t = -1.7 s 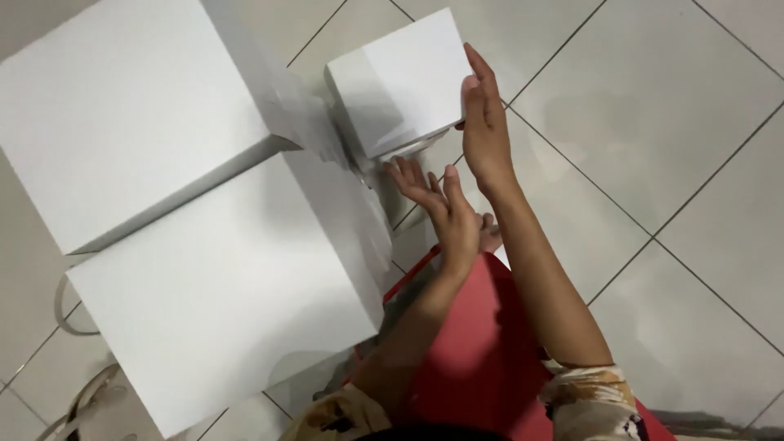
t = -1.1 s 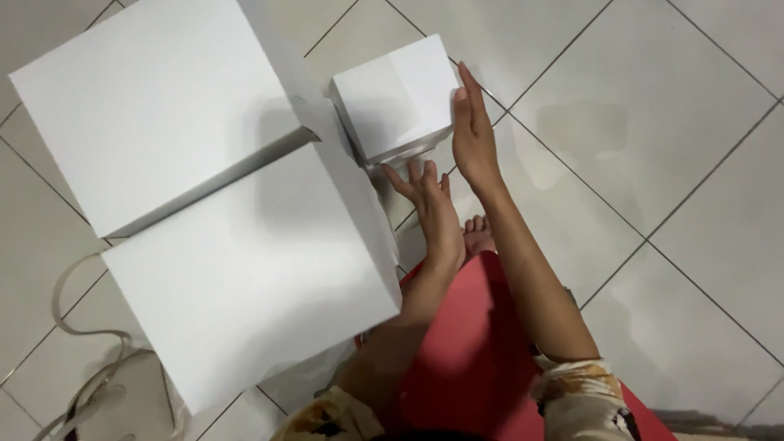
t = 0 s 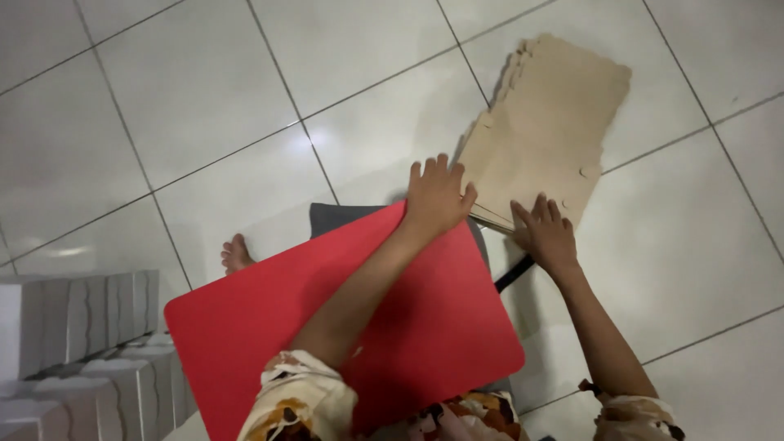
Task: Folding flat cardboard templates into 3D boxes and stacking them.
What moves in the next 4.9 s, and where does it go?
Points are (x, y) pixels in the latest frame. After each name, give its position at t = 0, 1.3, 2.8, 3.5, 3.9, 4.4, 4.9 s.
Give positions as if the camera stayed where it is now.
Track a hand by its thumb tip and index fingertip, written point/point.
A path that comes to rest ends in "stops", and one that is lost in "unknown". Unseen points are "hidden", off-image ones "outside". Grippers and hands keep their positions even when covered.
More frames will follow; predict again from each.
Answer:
brown and white cardboard box template: (545, 132) (518, 123) (372, 184) (317, 282) (317, 273) (322, 279) (314, 321)
left hand: (471, 187)/(458, 174) (464, 191)/(467, 201) (321, 309)/(192, 242) (287, 413)/(283, 400) (336, 360)/(316, 334) (288, 416)/(262, 368) (258, 422)/(247, 420)
right hand: (517, 239)/(513, 202) (505, 216)/(501, 204) (462, 301)/(435, 304) (369, 397)/(370, 389) (335, 372)/(324, 337) (412, 377)/(384, 326) (397, 361)/(407, 366)

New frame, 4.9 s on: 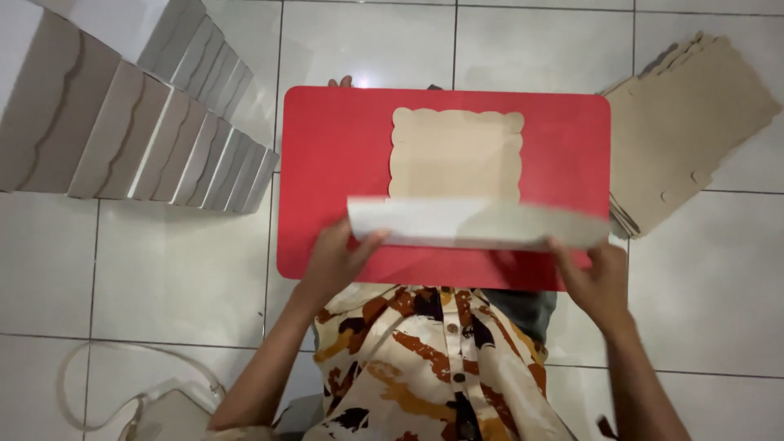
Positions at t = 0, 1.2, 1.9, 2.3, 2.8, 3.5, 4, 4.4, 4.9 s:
brown and white cardboard box template: (458, 190) (463, 183) (461, 189) (461, 189) (462, 189) (493, 169) (459, 183) (447, 185) (434, 189)
left hand: (394, 241)/(380, 237) (432, 186)/(421, 148) (429, 177)/(416, 135) (411, 170)/(399, 130) (425, 168)/(406, 133) (444, 106)/(452, 110) (486, 209)/(470, 179) (515, 214)/(488, 226) (469, 198)/(461, 194)
right hand: (547, 243)/(555, 251) (489, 156)/(492, 115) (500, 163)/(509, 132) (516, 164)/(524, 133) (516, 161)/(515, 135) (665, 127)/(640, 122) (543, 160)/(550, 174) (546, 174)/(521, 187) (507, 191)/(510, 191)

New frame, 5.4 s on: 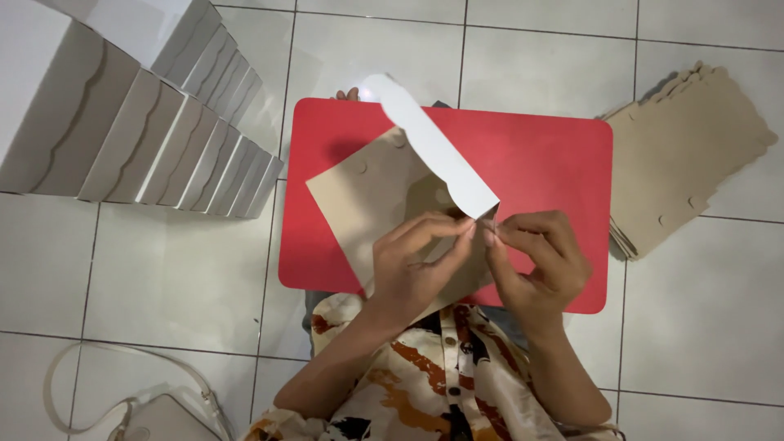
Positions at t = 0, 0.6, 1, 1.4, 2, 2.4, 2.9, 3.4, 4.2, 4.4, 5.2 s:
brown and white cardboard box template: (410, 196) (410, 191) (403, 191) (401, 192) (402, 191) (399, 191) (396, 186) (385, 190) (451, 203) (436, 205) (422, 215)
left hand: (478, 231)/(476, 224) (466, 226)/(463, 222) (466, 228)/(461, 221) (459, 224)/(456, 215) (460, 229)/(462, 226) (458, 234)/(459, 233) (458, 234)/(456, 219) (462, 253)/(465, 229) (424, 302)/(425, 228) (450, 289)/(454, 226) (444, 271)/(431, 249)
right hand: (489, 228)/(493, 235) (468, 232)/(481, 230) (470, 230)/(483, 233) (469, 232)/(476, 235) (465, 228)/(475, 240) (462, 230)/(471, 239) (464, 236)/(476, 233) (456, 236)/(487, 198) (511, 229)/(511, 223) (490, 254)/(498, 252) (484, 269)/(494, 280)

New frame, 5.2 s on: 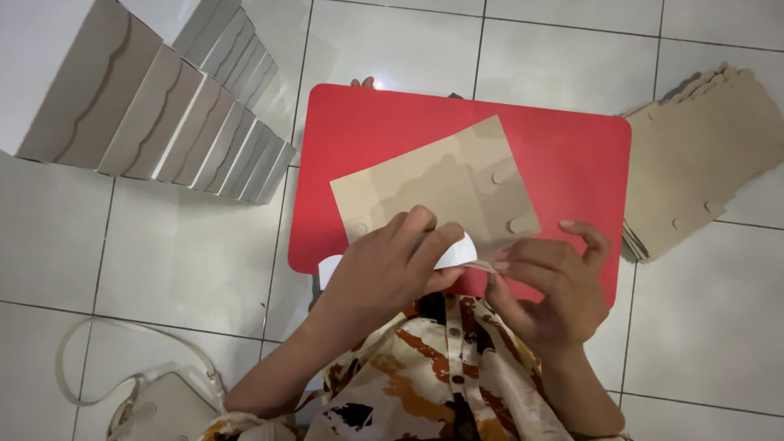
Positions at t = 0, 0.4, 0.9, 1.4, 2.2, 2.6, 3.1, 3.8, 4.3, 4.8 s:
brown and white cardboard box template: (435, 202) (434, 204) (448, 201) (449, 201) (415, 200) (410, 204) (408, 197) (407, 210) (401, 217) (388, 229)
left hand: (454, 260)/(443, 237) (461, 268)/(456, 234) (475, 290)/(481, 243) (470, 293)/(490, 251) (417, 309)/(406, 286) (406, 344)/(399, 312) (449, 230)/(454, 205) (474, 119)/(493, 93) (448, 133)/(470, 109) (446, 191)/(464, 174)
right hand: (496, 259)/(506, 270) (491, 263)/(504, 270) (496, 254)/(508, 261) (485, 260)/(485, 236) (556, 191)/(556, 157) (523, 211)/(531, 196) (487, 171)/(505, 145) (482, 181)/(499, 157) (496, 203)/(502, 198) (464, 246)/(466, 243)

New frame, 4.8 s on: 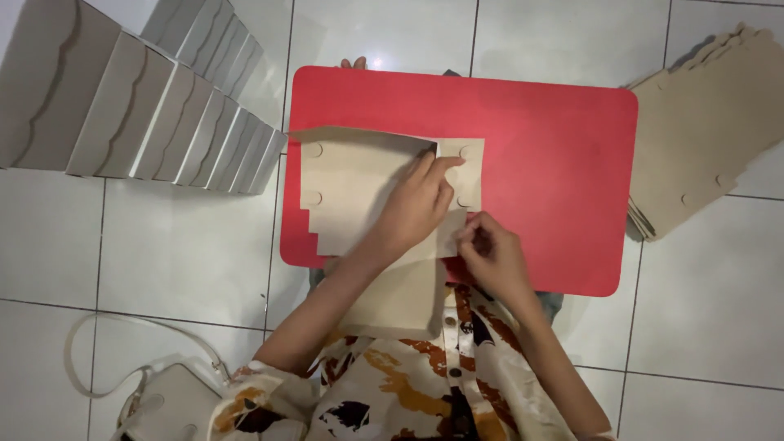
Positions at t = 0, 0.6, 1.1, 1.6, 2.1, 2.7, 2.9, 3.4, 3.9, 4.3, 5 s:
brown and white cardboard box template: (382, 220) (373, 204) (372, 199) (426, 168) (446, 162) (450, 157) (446, 152) (439, 151) (429, 143) (419, 139) (424, 138)
left hand: (441, 180)/(459, 161) (451, 251)/(459, 181) (450, 273)/(455, 196) (480, 253)/(468, 246) (480, 238)/(469, 231) (495, 232)/(481, 202) (466, 214)/(469, 208) (470, 216)/(472, 211) (469, 213)/(473, 201) (465, 224)/(464, 193) (454, 214)/(454, 205)
right hand: (461, 236)/(464, 232) (457, 243)/(452, 221) (472, 212)/(478, 211) (541, 206)/(539, 208) (549, 214)/(544, 218) (539, 221)/(540, 227) (537, 222)/(539, 229) (491, 220)/(491, 226) (480, 215)/(484, 212) (475, 207)/(474, 207) (460, 211)/(474, 205)

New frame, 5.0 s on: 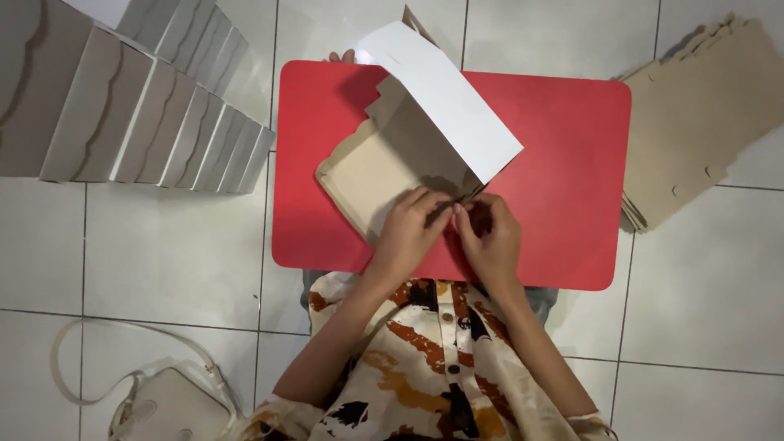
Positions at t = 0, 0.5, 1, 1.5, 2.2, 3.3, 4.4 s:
brown and white cardboard box template: (419, 132) (411, 133) (411, 134) (416, 131) (414, 130) (485, 183) (454, 168)
left hand: (450, 210)/(450, 200) (445, 202)/(440, 196) (438, 198)/(436, 192) (450, 206)/(440, 206) (456, 200)/(447, 177) (474, 206)/(479, 182) (495, 164)/(483, 154)
right hand: (456, 206)/(470, 200) (465, 206)/(465, 203) (460, 210)/(461, 205) (452, 210)/(454, 207) (456, 203)/(462, 198) (527, 191)/(554, 149) (491, 236)/(536, 170)

